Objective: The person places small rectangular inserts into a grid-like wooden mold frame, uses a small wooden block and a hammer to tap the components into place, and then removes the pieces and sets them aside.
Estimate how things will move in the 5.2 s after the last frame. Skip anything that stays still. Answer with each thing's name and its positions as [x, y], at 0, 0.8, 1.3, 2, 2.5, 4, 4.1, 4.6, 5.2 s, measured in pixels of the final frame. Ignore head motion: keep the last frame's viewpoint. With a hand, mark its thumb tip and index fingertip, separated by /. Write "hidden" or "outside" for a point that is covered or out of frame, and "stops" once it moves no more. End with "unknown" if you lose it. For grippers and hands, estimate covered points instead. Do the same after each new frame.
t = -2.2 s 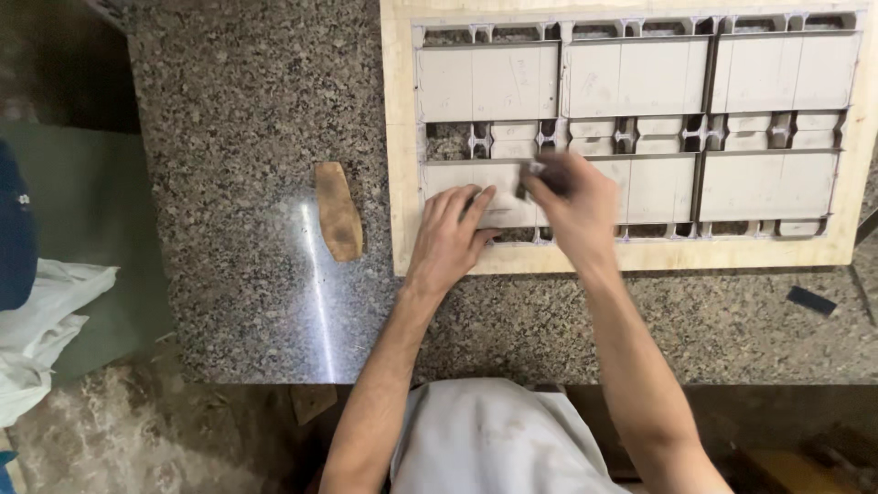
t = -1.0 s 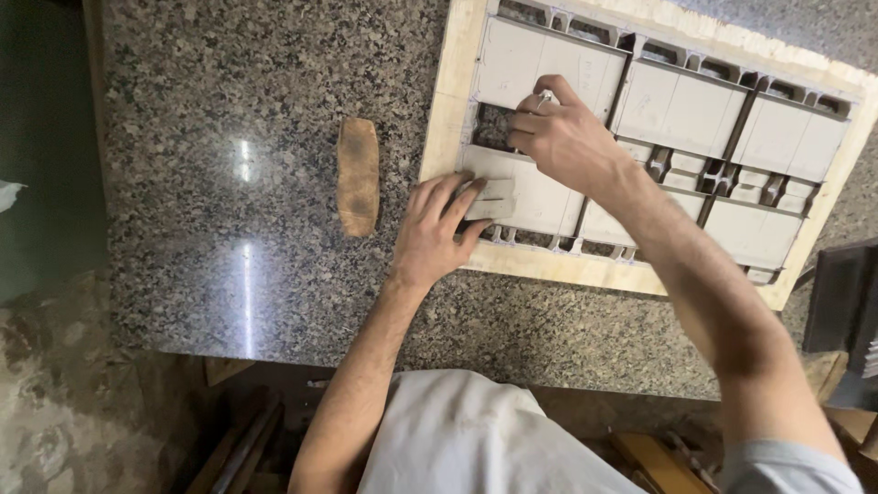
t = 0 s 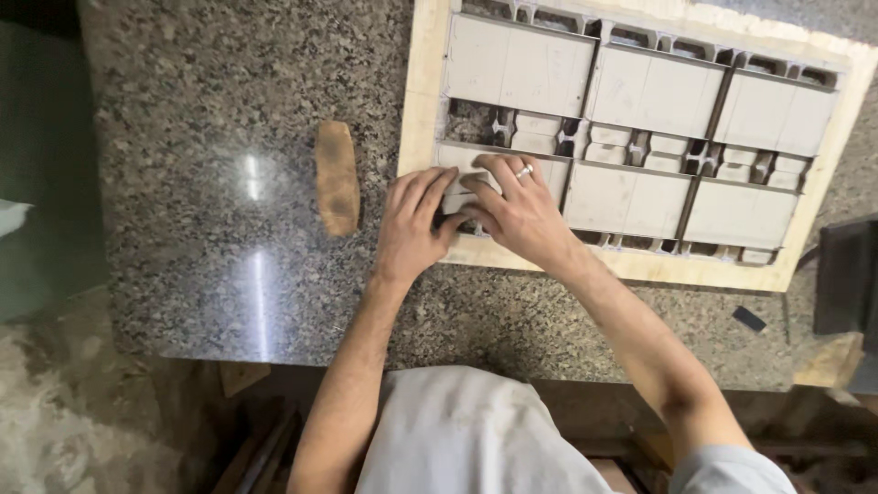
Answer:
pale slotted wooden insert: [464, 193] [475, 122] [474, 123] [491, 94] [536, 216] [481, 126] [471, 121] [470, 126] [486, 137]
left hand: [460, 214]/[450, 166] [449, 204]/[435, 169] [446, 203]/[442, 179] [441, 188]/[435, 165] [490, 152]/[479, 120] [405, 149]/[396, 121] [404, 148]/[394, 120] [408, 149]/[400, 123] [474, 166]/[478, 104]
right hand: [468, 210]/[468, 181] [478, 152]/[480, 106] [482, 149]/[471, 106] [502, 133]/[507, 83] [538, 247]/[546, 211] [484, 157]/[484, 115] [481, 155]/[477, 114] [480, 155]/[477, 120] [515, 187]/[555, 116]

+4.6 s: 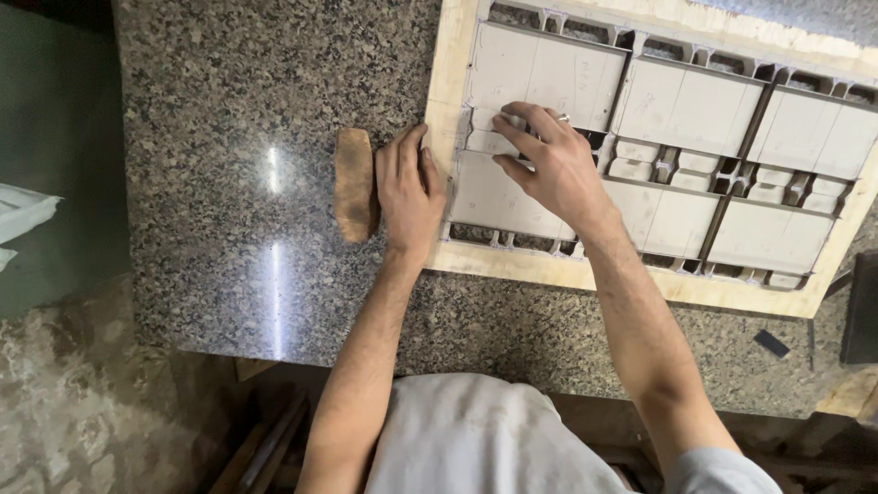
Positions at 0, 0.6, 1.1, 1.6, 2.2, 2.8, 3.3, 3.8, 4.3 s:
pale slotted wooden insert: [490, 132] [505, 144] [513, 145] [511, 146] [504, 139] [510, 144] [519, 152] [511, 148] [519, 142]
bent dark metal strip: hidden hidden [544, 150] [532, 148] [524, 140] [607, 160] [571, 213] stops
left hand: [427, 153]/[419, 127] [492, 173]/[497, 111] [493, 168]/[514, 114] [491, 167]/[513, 116] [486, 167]/[510, 112] [490, 166]/[512, 114] [486, 160]/[511, 119] [479, 160]/[502, 120] [476, 181]/[471, 104]
right hand: [499, 161]/[497, 126] [533, 195]/[577, 124] [539, 191]/[553, 171] [510, 176]/[533, 147] [519, 147]/[526, 151] [592, 165]/[603, 173] [566, 221]/[578, 223] [582, 223]/[591, 220] [584, 240]/[599, 223]

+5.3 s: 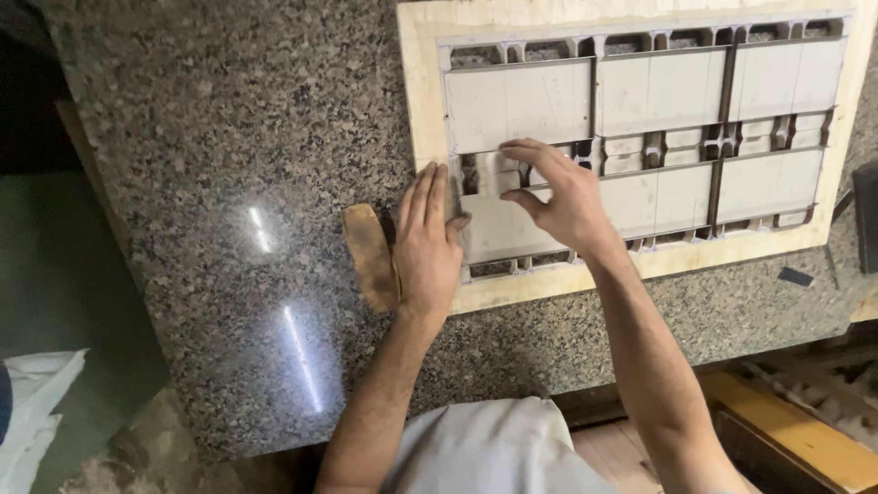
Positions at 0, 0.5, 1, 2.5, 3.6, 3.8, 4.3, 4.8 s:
brown wooden block: [370, 257] [370, 257] [370, 257] [370, 257] [370, 257] [370, 257] [352, 260] [569, 212]
pale slotted wooden insert: [495, 172] [510, 174] [540, 162] [492, 174] [497, 163] [489, 170] stops
left hand: [469, 218]/[438, 167] [466, 218]/[440, 168] [469, 223]/[440, 172] [467, 221]/[443, 171] [459, 217]/[450, 165] [460, 220]/[455, 167] [463, 220]/[438, 191] [487, 196]/[471, 182]
right hand: [501, 198]/[502, 150] [518, 196]/[516, 143] [527, 196]/[537, 141] [503, 196]/[492, 147] [511, 170]/[501, 137] [499, 181]/[485, 143] [342, 283]/[343, 202] [576, 227]/[560, 151]

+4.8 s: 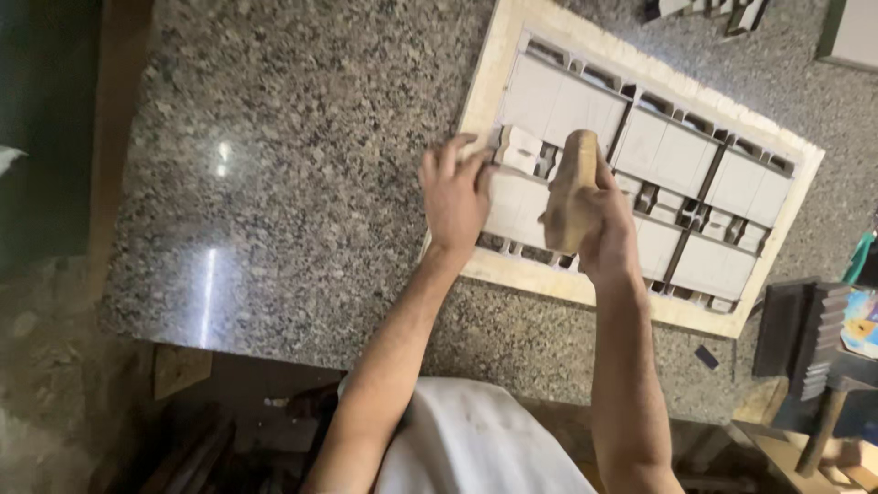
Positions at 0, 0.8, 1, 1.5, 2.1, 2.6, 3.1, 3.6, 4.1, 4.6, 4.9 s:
brown wooden block: [572, 189] [532, 111] [519, 87] [519, 100] [508, 81] [565, 157] [558, 252] [523, 250] stops
pale slotted wooden insert: [519, 150] [519, 150] [519, 150] [519, 150] [519, 150] [519, 150] [519, 150] [519, 150] [505, 144] [545, 154] [598, 159]
bent dark metal strip: [499, 144] [493, 126] [498, 119] [504, 128] [497, 114] [497, 125] [489, 140] [495, 139] [500, 139] stops
left hand: [494, 168]/[486, 150] [490, 158]/[491, 139] [490, 152]/[493, 139] [476, 159]/[492, 118] [480, 161]/[489, 120] [494, 150]/[487, 125] [481, 161]/[480, 145] [489, 177]/[500, 125] [462, 150]/[473, 105] [485, 141]/[471, 122] [508, 154]/[490, 126]
right hand: [580, 197]/[580, 139] [531, 126]/[519, 88] [524, 121]/[512, 87] [510, 116]/[498, 78] [502, 105]/[487, 71] [568, 169]/[570, 132] [562, 273]/[576, 236] [538, 272]/[548, 242] [496, 187]/[531, 126] [546, 183]/[577, 133] [594, 180]/[631, 137]

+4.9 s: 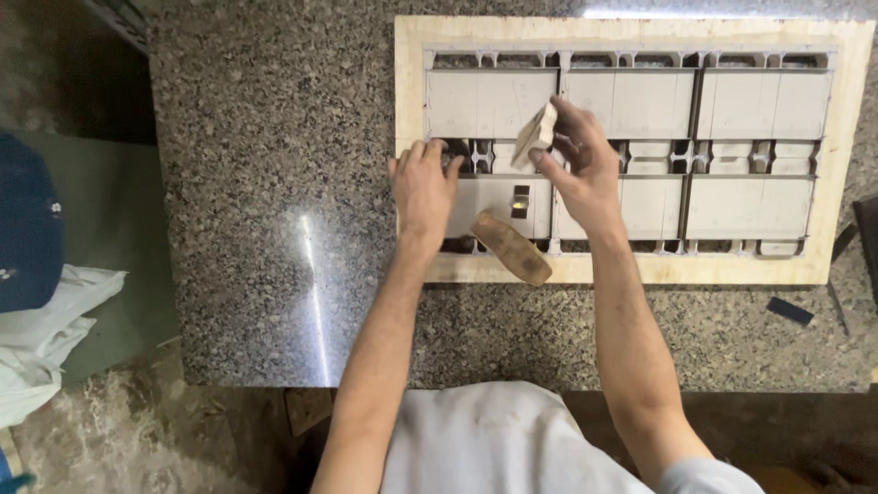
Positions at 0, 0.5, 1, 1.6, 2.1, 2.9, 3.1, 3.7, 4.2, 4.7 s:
brown wooden block: [512, 247] [512, 247] [512, 247] [512, 247] [512, 247] [512, 247] [512, 247] [512, 247] [512, 247] [540, 223]
pale slotted wooden insert: [535, 134] [514, 149] [460, 148] [445, 150] [448, 157] [450, 151] [448, 150] [447, 154] stops
bent dark metal strip: [454, 154] [463, 148] [376, 197] [374, 188] [394, 175] [427, 152] [424, 151] hidden hidden hidden
left hand: [463, 161]/[438, 142] [458, 150]/[447, 142] [378, 189]/[367, 182] [381, 189]/[369, 175] [444, 186]/[429, 127] [438, 173]/[438, 127] [438, 174]/[434, 127] [432, 175]/[434, 133] [434, 181]/[436, 133] [423, 180]/[398, 143]
right hand: [528, 156]/[548, 101] [507, 167]/[524, 112] [454, 173]/[448, 123] [445, 176]/[434, 129] [469, 169]/[464, 138] [482, 161]/[481, 147] [479, 163]/[478, 150] [491, 149]/[498, 154] [518, 208]/[521, 187] [529, 251]/[545, 207]

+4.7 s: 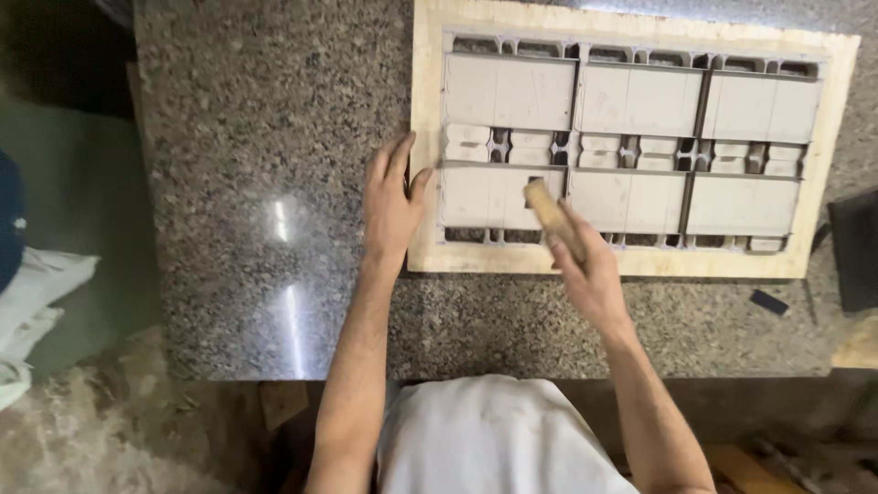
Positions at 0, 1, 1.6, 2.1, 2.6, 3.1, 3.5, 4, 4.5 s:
brown wooden block: [553, 220] [441, 131] [477, 154] [489, 229] [491, 249] stops
pale slotted wooden insert: [468, 143] [468, 143] [468, 143] [468, 143] [468, 143] [452, 160] [455, 157] [533, 95] [636, 134]
left hand: [438, 171]/[414, 132] [428, 185]/[418, 157] [427, 184]/[417, 156] [424, 191]/[417, 159] [416, 199]/[409, 171] [414, 203]/[400, 173] stops
right hand: [545, 247]/[560, 203] [427, 157]/[409, 111] [475, 175]/[459, 132] [492, 244]/[502, 214] [499, 233]/[509, 201] [455, 184]/[455, 135] [461, 179]/[460, 135] [528, 104]/[532, 78] [638, 139]/[649, 111]

